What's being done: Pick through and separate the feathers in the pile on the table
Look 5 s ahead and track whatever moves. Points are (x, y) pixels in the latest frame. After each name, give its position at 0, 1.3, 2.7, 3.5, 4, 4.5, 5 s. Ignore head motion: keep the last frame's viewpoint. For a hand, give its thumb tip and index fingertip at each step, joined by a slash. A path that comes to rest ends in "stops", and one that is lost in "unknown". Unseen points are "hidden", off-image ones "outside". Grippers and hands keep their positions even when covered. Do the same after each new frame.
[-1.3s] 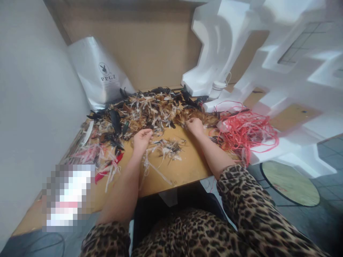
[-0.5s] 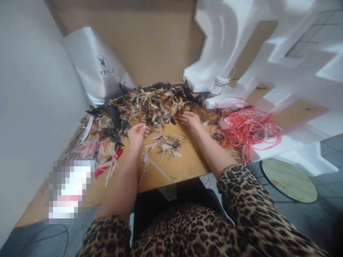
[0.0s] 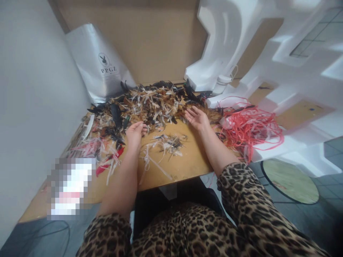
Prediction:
left hand: (144, 124)/(143, 123) (140, 123)/(140, 122) (139, 123)/(139, 122) (141, 124)/(140, 122) (145, 123)/(145, 122) (159, 129)/(158, 127) (159, 130)/(157, 130)
right hand: (195, 108)/(193, 107) (172, 123)/(171, 122) (155, 118)/(159, 118) (169, 129)/(169, 130) (168, 127)/(169, 129) (161, 126)/(163, 127) (160, 130)/(162, 128)

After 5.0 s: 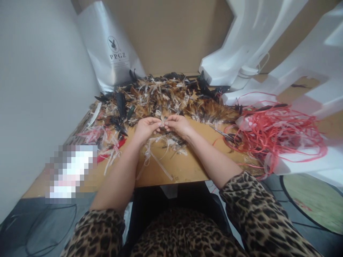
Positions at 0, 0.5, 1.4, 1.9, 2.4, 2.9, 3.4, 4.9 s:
small bunch of brown feathers: (162, 121) (164, 121) (162, 121) (169, 124) (163, 122) (163, 122) (165, 119) (157, 117)
left hand: (163, 124)/(162, 123) (163, 123)/(162, 122) (162, 123)/(161, 122) (169, 132)/(169, 128) (163, 124)/(165, 128) (163, 124)/(165, 128) (163, 123)/(166, 125) (156, 119)/(157, 118)
right hand: (164, 123)/(167, 122) (165, 120)/(168, 120) (163, 121)/(164, 122) (171, 113)/(170, 114) (164, 120)/(162, 120) (164, 120)/(161, 119) (166, 119)/(166, 120) (165, 118)/(167, 120)

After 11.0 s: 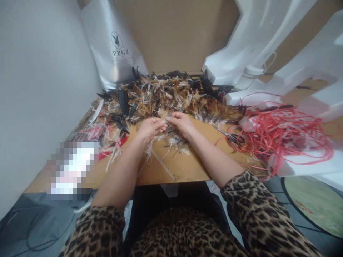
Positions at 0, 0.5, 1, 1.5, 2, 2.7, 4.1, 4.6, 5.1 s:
small bunch of brown feathers: (163, 116) (162, 115) (159, 114) (161, 114) (162, 116) (162, 115) (155, 112) (158, 113) (158, 113)
left hand: (166, 122)/(166, 122) (165, 121)/(165, 122) (162, 119)/(162, 120) (164, 121)/(163, 121) (164, 122)/(165, 121) (164, 120)/(165, 120) (159, 117)/(158, 117) (160, 119)/(161, 119) (161, 119)/(161, 118)
right hand: (167, 118)/(170, 120) (170, 116)/(170, 116) (179, 121)/(179, 121) (172, 121)/(174, 123) (173, 113)/(173, 115) (167, 115)/(171, 120) (171, 124)/(171, 124) (174, 119)/(175, 119) (172, 123)/(172, 124)

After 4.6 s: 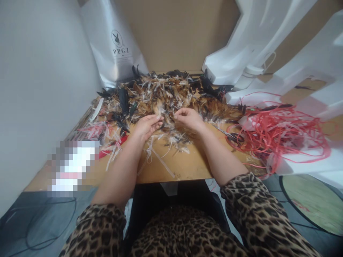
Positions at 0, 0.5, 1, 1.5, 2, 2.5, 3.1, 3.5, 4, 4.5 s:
small bunch of brown feathers: (158, 111) (158, 112) (163, 114) (163, 114) (165, 115) (159, 113) (160, 112) stops
left hand: (161, 118)/(161, 117) (162, 118)/(161, 117) (166, 121)/(167, 120) (166, 121)/(165, 122) (168, 122)/(167, 123) (161, 118)/(161, 118) (162, 119)/(162, 118) (166, 121)/(168, 120) (165, 120)/(165, 119) (166, 120)/(165, 120)
right hand: (175, 118)/(175, 118) (172, 121)/(173, 123) (168, 115)/(170, 118) (167, 116)/(170, 119) (166, 117)/(170, 120) (172, 127)/(171, 127) (175, 112)/(177, 113) (169, 113)/(171, 115) stops

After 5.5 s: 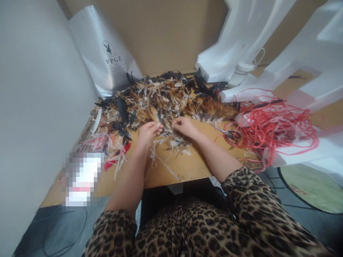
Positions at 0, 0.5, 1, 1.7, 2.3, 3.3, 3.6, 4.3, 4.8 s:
right hand: (173, 126)/(173, 126) (174, 126)/(173, 127) (175, 125)/(174, 123) (171, 121)/(171, 119) (170, 118)/(172, 119) (167, 122)/(168, 123) (168, 121)/(171, 123) (166, 122)/(167, 122) (170, 118)/(170, 117)

